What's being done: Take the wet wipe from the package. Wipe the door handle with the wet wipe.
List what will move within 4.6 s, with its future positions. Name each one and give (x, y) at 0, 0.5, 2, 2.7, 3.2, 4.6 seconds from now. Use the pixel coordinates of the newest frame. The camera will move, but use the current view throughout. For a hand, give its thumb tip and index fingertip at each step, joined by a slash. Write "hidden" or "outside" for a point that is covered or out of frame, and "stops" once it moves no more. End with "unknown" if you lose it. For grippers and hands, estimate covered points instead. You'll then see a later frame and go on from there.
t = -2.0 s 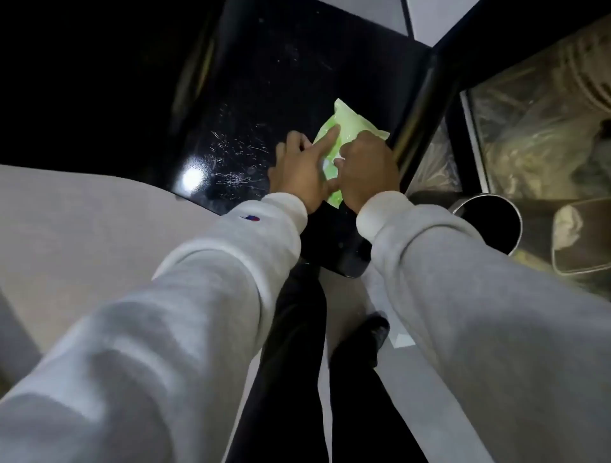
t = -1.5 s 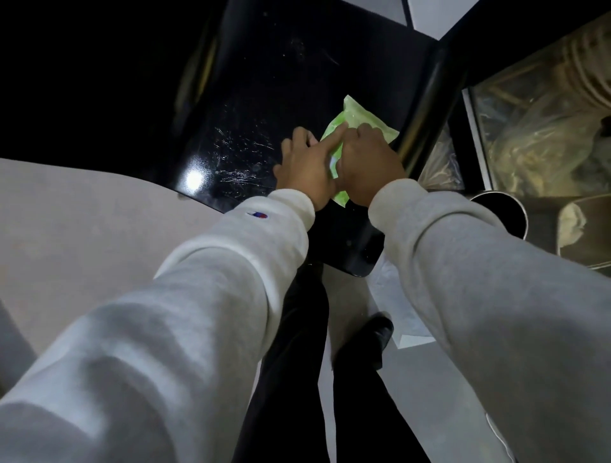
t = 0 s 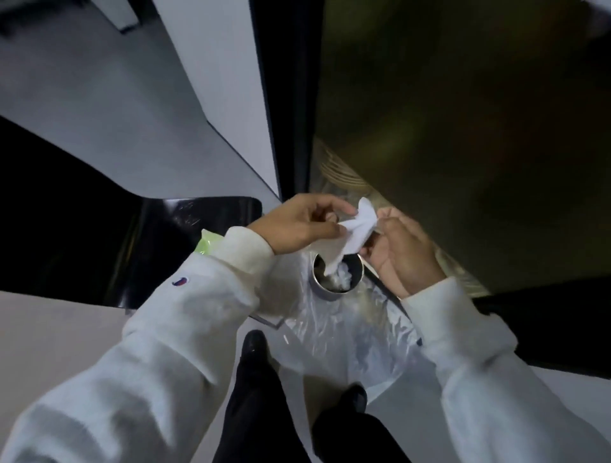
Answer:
white wet wipe: (349, 232) (511, 279) (592, 305) outside outside outside
left hand: (342, 231)/(352, 217) (508, 249)/(529, 225) outside/(600, 280) outside outside outside
right hand: (374, 217)/(375, 223) (543, 269)/(555, 236) outside outside outside outside

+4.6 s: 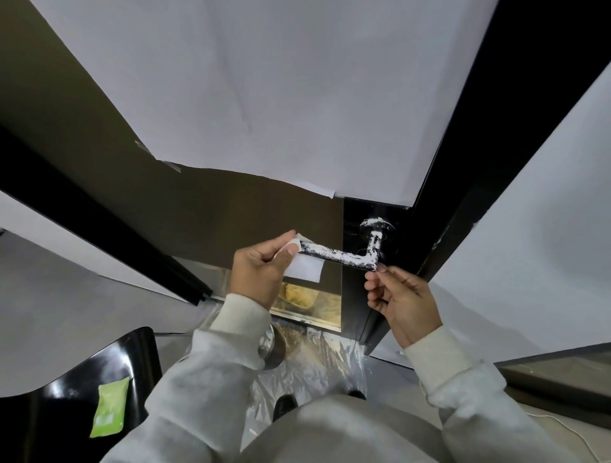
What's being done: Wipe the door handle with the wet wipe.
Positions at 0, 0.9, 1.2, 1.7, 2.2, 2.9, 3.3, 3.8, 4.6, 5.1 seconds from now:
white wet wipe: (303, 264) (299, 263) (302, 264) (297, 262) (300, 257) (305, 255) (306, 256) (294, 271) (303, 304) (310, 298)
left hand: (296, 247)/(295, 233) (295, 237)/(297, 238) (306, 236)/(305, 237) (297, 237)/(300, 240) (294, 257)/(285, 241) (298, 241)/(298, 235) (293, 239)/(300, 234) (283, 251)/(297, 244) (290, 286)/(299, 275) (291, 273)/(292, 266)
right hand: (377, 268)/(366, 275) (378, 269)/(367, 278) (374, 272)/(365, 277) (374, 270)/(364, 277) (372, 273)/(362, 282) (379, 275)/(368, 285) (380, 279)/(369, 288) (375, 279)/(365, 289) (308, 292)/(308, 281) (305, 285)/(321, 294)

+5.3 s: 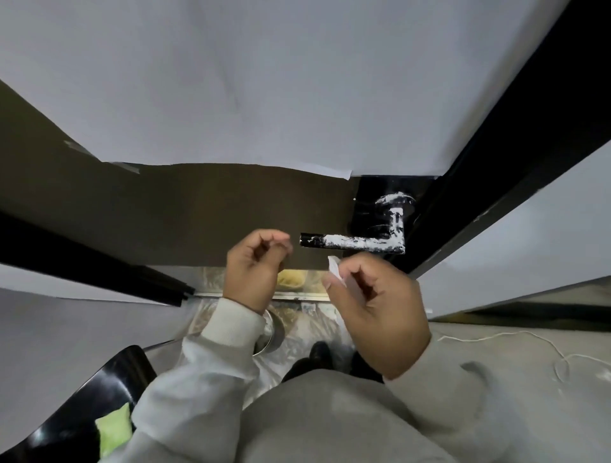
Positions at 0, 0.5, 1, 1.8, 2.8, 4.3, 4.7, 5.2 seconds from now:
white wet wipe: (339, 273) (325, 231) (323, 233) (305, 235) hidden (334, 248) (343, 236) (339, 235)
left hand: (287, 244)/(291, 239) (299, 234)/(313, 228) (302, 234)/(311, 223) (286, 240)/(300, 222) (267, 246)/(282, 212) (321, 234)/(325, 227) stops
right hand: (331, 276)/(342, 287) (336, 242)/(332, 250) (329, 250)/(331, 250) (313, 245)/(312, 248) (323, 240)/(313, 235) (343, 254)/(340, 243) (350, 245)/(348, 237) (357, 256)/(353, 247)

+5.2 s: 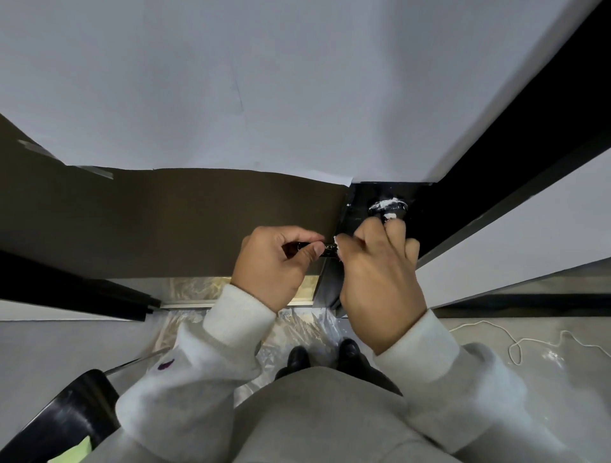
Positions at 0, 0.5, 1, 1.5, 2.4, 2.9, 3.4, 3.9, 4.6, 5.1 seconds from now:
white wet wipe: (336, 242) (331, 244) (336, 260) (346, 239) (332, 241) (321, 297) (342, 243) (351, 233) (334, 273) (348, 265)
left hand: (319, 243)/(323, 237) (315, 242)/(323, 237) (314, 243)/(321, 235) (315, 243)/(324, 236) (313, 241)/(324, 236) (304, 245)/(319, 234) stops
right hand: (356, 263)/(350, 254) (344, 269)/(341, 242) (344, 271)/(341, 255) (354, 262)/(350, 241) (344, 270)/(339, 238) (337, 280)/(336, 274) (339, 263)/(330, 253) (339, 237)/(340, 255) (331, 279)/(335, 280) (368, 271)/(358, 246)

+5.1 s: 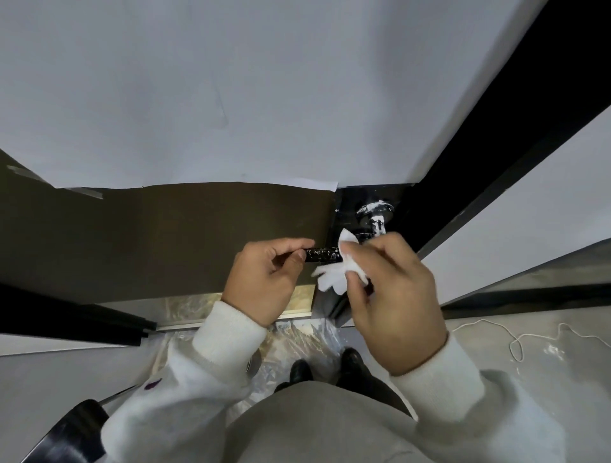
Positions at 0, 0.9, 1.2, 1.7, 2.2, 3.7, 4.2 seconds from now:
white wet wipe: (340, 268) (323, 262) (323, 260) (306, 269) hidden (339, 277) (329, 268)
left hand: (299, 250)/(313, 240) (303, 251)/(299, 246) (299, 250)/(296, 244) (298, 252)/(297, 245) (289, 259)/(287, 241) (314, 249)/(316, 243) (314, 251)/(316, 243)
right hand: (360, 272)/(348, 248) (347, 280)/(334, 262) (352, 281)/(338, 259) (311, 284)/(337, 266) (328, 278)/(318, 253) (360, 273)/(347, 250) (345, 270)/(329, 258)

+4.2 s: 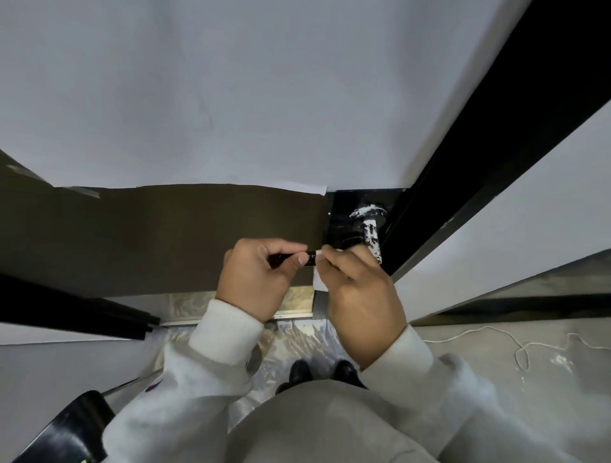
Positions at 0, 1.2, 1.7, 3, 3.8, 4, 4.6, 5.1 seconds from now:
white wet wipe: (319, 271) (336, 275) (364, 282) (363, 263) (354, 265) (350, 258) (343, 265) (353, 264)
left hand: (305, 253)/(307, 246) (339, 279)/(348, 292) (365, 279)/(369, 303) (352, 271)/(352, 248) (369, 254)/(355, 250) (346, 259)/(349, 245) (357, 254)/(347, 245) (359, 254)/(349, 242)
right hand: (335, 274)/(320, 261) (351, 285)/(349, 287) (380, 303)/(378, 287) (410, 272)/(414, 270) (414, 278)/(418, 286) (415, 279)/(417, 288) (399, 292)/(403, 303) (394, 295)/(398, 305)

